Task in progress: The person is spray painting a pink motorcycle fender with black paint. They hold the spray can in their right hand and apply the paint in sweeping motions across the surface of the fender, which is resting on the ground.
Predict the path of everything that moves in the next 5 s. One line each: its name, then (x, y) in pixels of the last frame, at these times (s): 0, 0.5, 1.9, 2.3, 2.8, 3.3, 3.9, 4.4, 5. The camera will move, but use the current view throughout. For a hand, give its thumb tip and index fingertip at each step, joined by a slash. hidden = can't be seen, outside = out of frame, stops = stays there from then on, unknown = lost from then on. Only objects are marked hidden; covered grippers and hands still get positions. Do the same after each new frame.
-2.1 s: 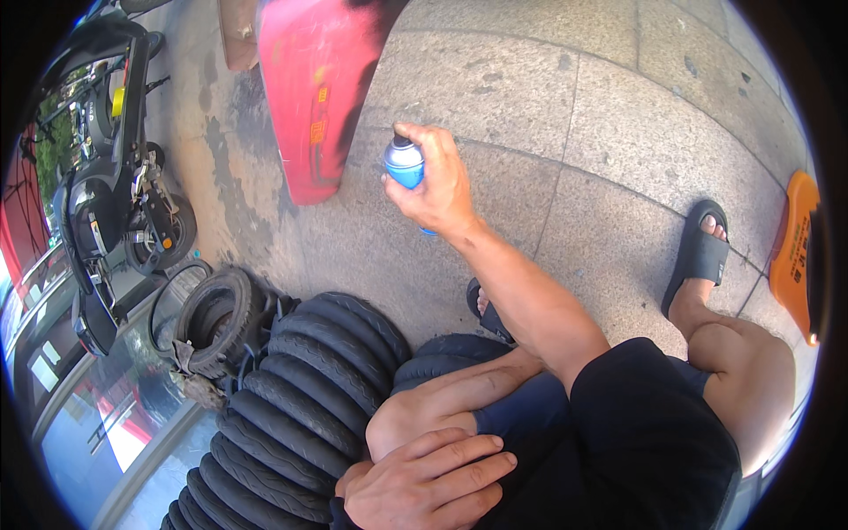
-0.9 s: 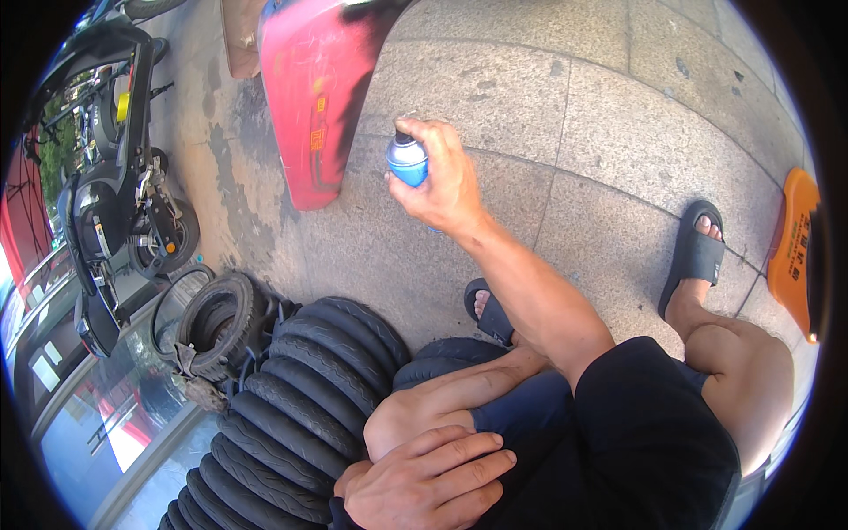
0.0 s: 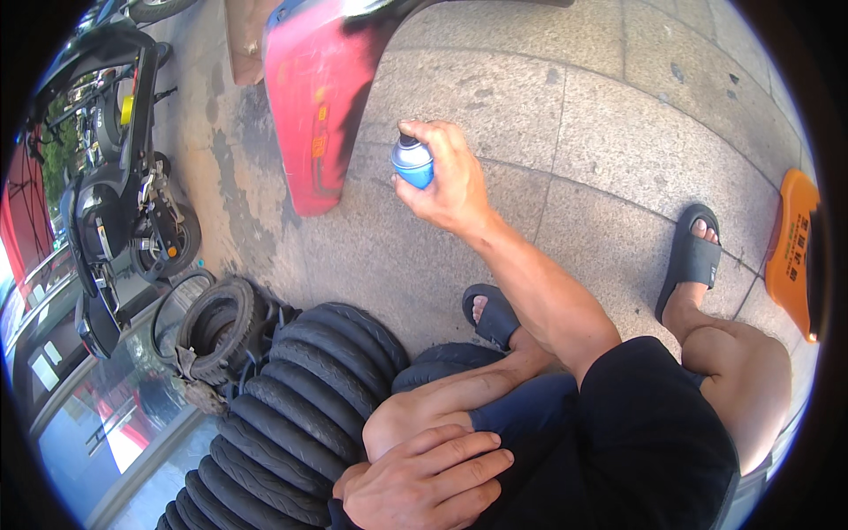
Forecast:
blue spray paint can: (415, 168) (426, 138) (464, 131) (456, 122) (455, 153) (470, 173) (483, 149) (535, 138) (536, 140)
left hand: (477, 500)/(485, 484) (479, 502)/(489, 486) (460, 524)/(494, 485) (373, 519)/(471, 494) (493, 517)/(515, 488) (503, 241)/(434, 168) (529, 210)/(467, 136) (542, 369)/(552, 328) (616, 424)/(632, 411)
right hand: (402, 173)/(405, 121) (407, 145)/(420, 87) (440, 135)/(454, 71) (435, 133)/(443, 69) (435, 163)/(439, 103) (437, 190)/(464, 91) (456, 184)/(452, 79) (504, 164)/(488, 100) (514, 161)/(494, 102)

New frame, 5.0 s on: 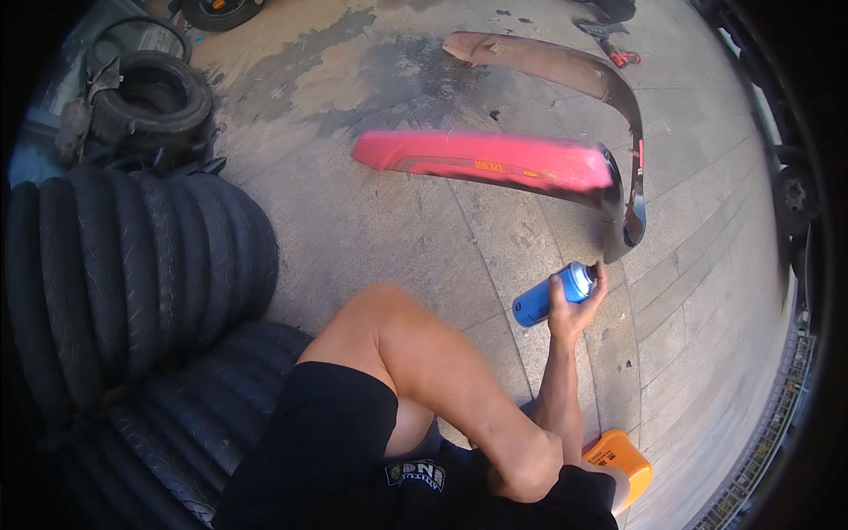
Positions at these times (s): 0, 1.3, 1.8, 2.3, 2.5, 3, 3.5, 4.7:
blue spray paint can: (551, 295) (554, 253) (547, 243) (548, 243) (546, 243) (553, 245) (568, 248) (565, 269)
left hand: (489, 473)/(496, 471) (478, 488)/(478, 481) (479, 502)/(475, 492) (475, 504)/(478, 499) (473, 500)/(482, 500) (473, 500)/(482, 499) (478, 506)/(475, 497) (476, 504)/(474, 496)
right hand: (525, 290)/(560, 264) (536, 251)/(567, 225) (529, 242)/(557, 217) (528, 241)/(556, 217) (527, 242)/(555, 216) (535, 241)/(565, 219) (551, 239)/(586, 219) (560, 249)/(604, 226)

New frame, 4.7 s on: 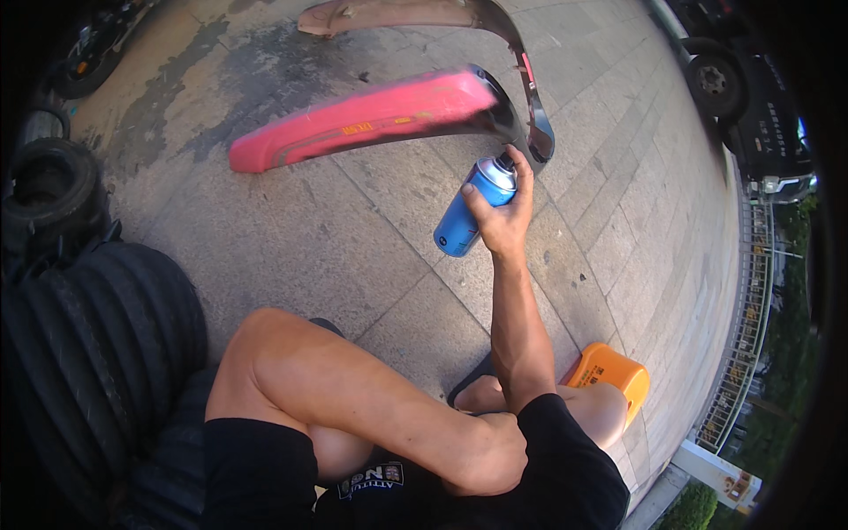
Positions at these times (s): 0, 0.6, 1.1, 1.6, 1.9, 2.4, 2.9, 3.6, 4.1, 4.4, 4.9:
blue spray paint can: (474, 207) (474, 232) (473, 200) (478, 198) (486, 201) (480, 202) (463, 190) (492, 178) (452, 182) (491, 169) (491, 166)
left hand: (473, 476)/(468, 468) (461, 469)/(466, 464) (456, 475)/(458, 467) (457, 476)/(461, 468) (457, 475)/(461, 467) (457, 474)/(460, 467) (459, 476)/(461, 469) (453, 470)/(462, 469) stops
right hand: (461, 188)/(504, 149) (446, 223)/(483, 179) (451, 186)/(494, 157) (454, 185)/(493, 154) (466, 185)/(508, 156) (458, 191)/(495, 161) (444, 190)/(472, 153) (469, 170)/(498, 132) (442, 183)/(460, 137) (466, 166)/(491, 122) (475, 163)/(501, 120)

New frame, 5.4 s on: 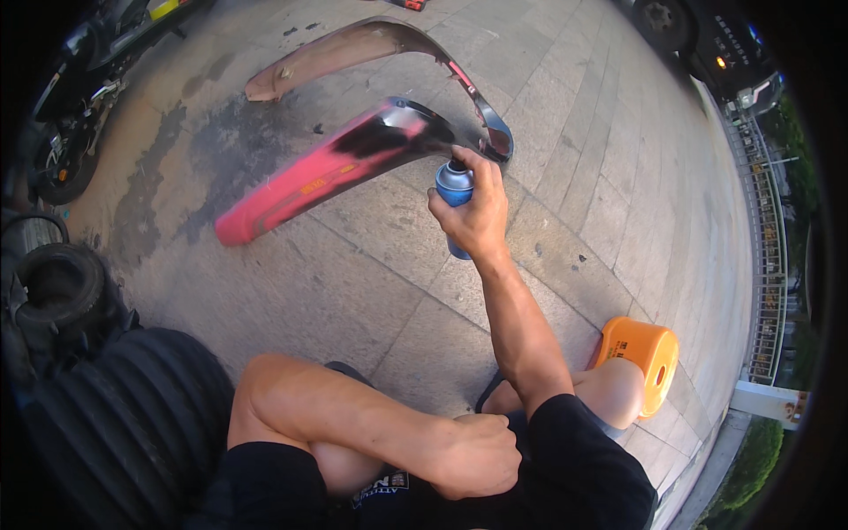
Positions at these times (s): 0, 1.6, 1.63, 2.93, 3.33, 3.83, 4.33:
blue spray paint can: (456, 196) (428, 219) (421, 223) (395, 229) (401, 231) (403, 236) (382, 237)
left hand: (463, 481)/(465, 470) (458, 480)/(464, 469) (457, 481)/(463, 469) (459, 495)/(462, 482) (461, 495)/(463, 482) (467, 497)/(463, 486) (469, 500)/(466, 488)
right hand: (433, 195)/(451, 151) (422, 215)/(441, 178) (413, 220)/(430, 182) (385, 229)/(400, 191) (387, 234)/(401, 196) (385, 235)/(404, 199) (371, 240)/(387, 203)

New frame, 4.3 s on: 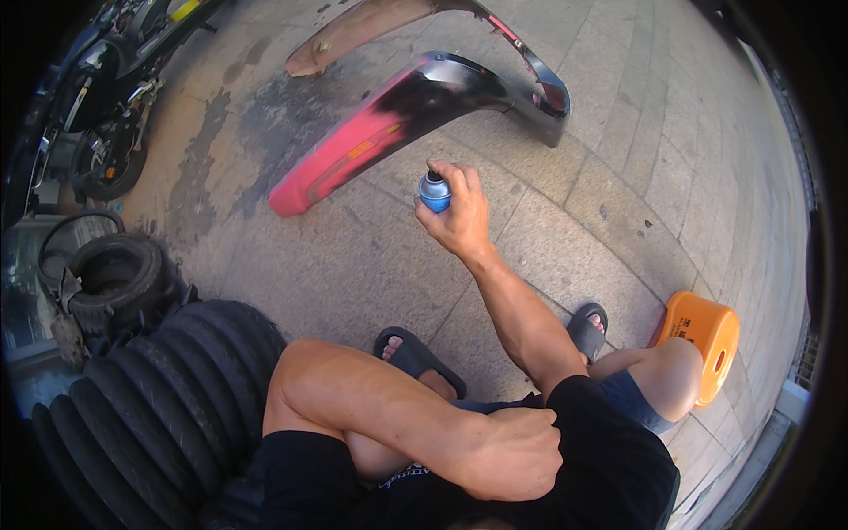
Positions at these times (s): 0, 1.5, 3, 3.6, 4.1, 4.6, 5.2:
blue spray paint can: (436, 197) (438, 189) (448, 169) (419, 181) (435, 174) (421, 179) (407, 184)
right hand: (426, 201)/(439, 162) (421, 197)/(431, 159) (434, 175)/(440, 133) (412, 187)/(409, 143) (415, 179)/(420, 136) (406, 187)/(405, 143) (400, 188)/(397, 145)

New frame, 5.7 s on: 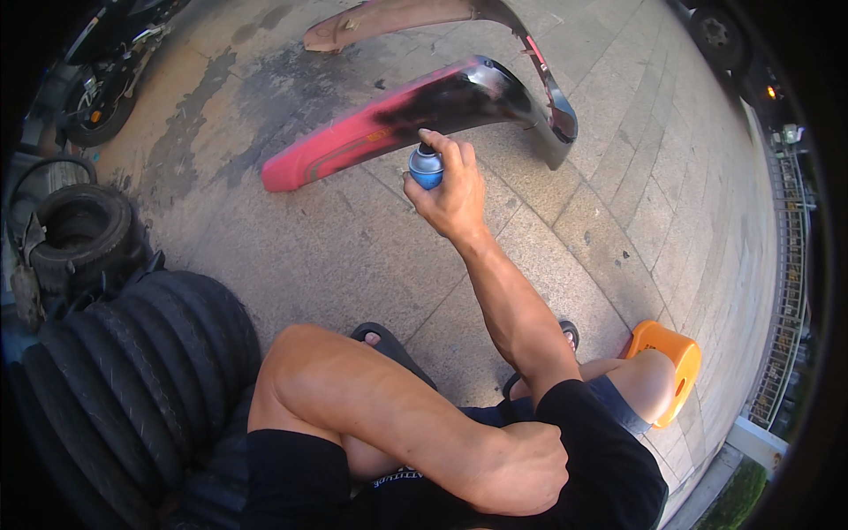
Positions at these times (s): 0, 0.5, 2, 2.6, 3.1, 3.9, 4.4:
blue spray paint can: (427, 172) (419, 171) (478, 156) (485, 165) (468, 179) (427, 184) (464, 184)
right hand: (413, 179)/(427, 133) (409, 174)/(418, 127) (454, 144)/(476, 99) (466, 152)/(487, 110) (450, 169)/(474, 127) (412, 183)/(423, 140) (448, 177)/(469, 138)

